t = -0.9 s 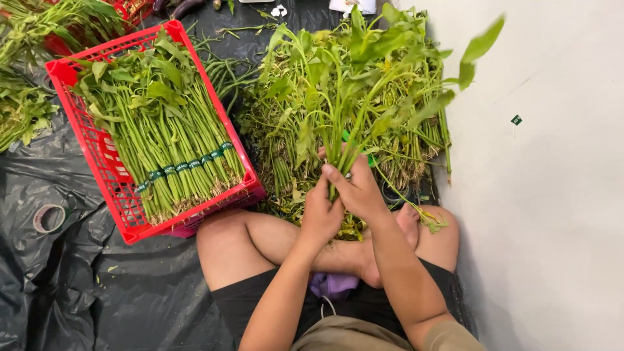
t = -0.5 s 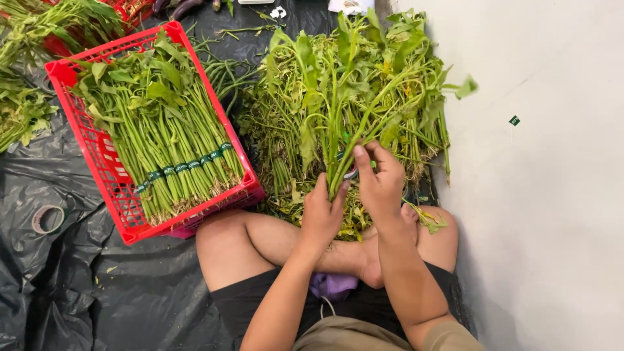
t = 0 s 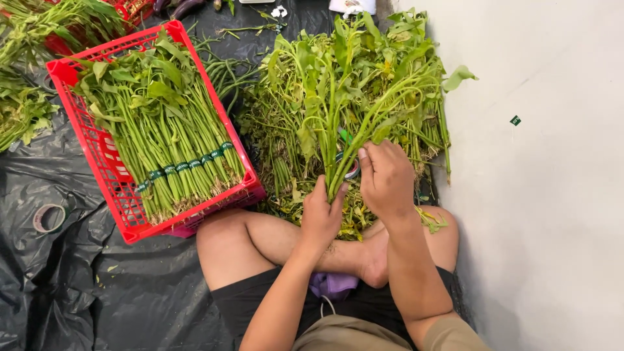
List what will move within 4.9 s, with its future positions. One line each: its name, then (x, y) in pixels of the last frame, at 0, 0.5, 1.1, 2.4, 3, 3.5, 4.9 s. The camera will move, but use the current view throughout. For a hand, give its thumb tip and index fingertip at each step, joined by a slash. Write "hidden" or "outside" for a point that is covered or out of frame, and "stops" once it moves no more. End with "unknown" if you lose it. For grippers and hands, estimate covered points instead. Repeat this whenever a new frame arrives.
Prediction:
bunch of water spinach: (339, 119) (331, 121) (329, 122) (335, 137) (329, 138) (321, 126) (336, 133)
left hand: (343, 182)/(342, 190) (339, 192)/(342, 191) (338, 196)/(339, 202) (346, 205)/(348, 208) (333, 210)/(325, 204) (301, 197)/(290, 183) (308, 199)/(299, 192)
right hand: (365, 144)/(360, 157) (370, 151)/(366, 155) (389, 121)/(416, 97) (482, 107)/(466, 105) (494, 80)/(482, 89) (350, 186)/(350, 169) (356, 131)/(363, 150)

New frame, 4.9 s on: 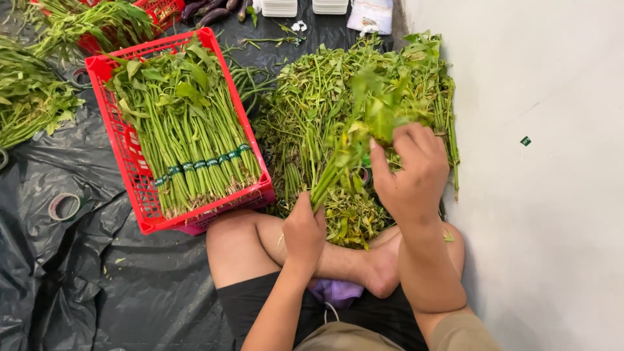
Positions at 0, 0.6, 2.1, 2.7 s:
bunch of water spinach: (353, 141) (312, 121) (314, 148) (324, 140)
left hand: (320, 204)/(312, 197) (310, 189)/(308, 196) (317, 196)/(316, 193) (322, 204)/(314, 201)
right hand: (376, 139)/(382, 157) (364, 214)/(364, 215) (364, 158)/(362, 159) (432, 133)/(436, 125)

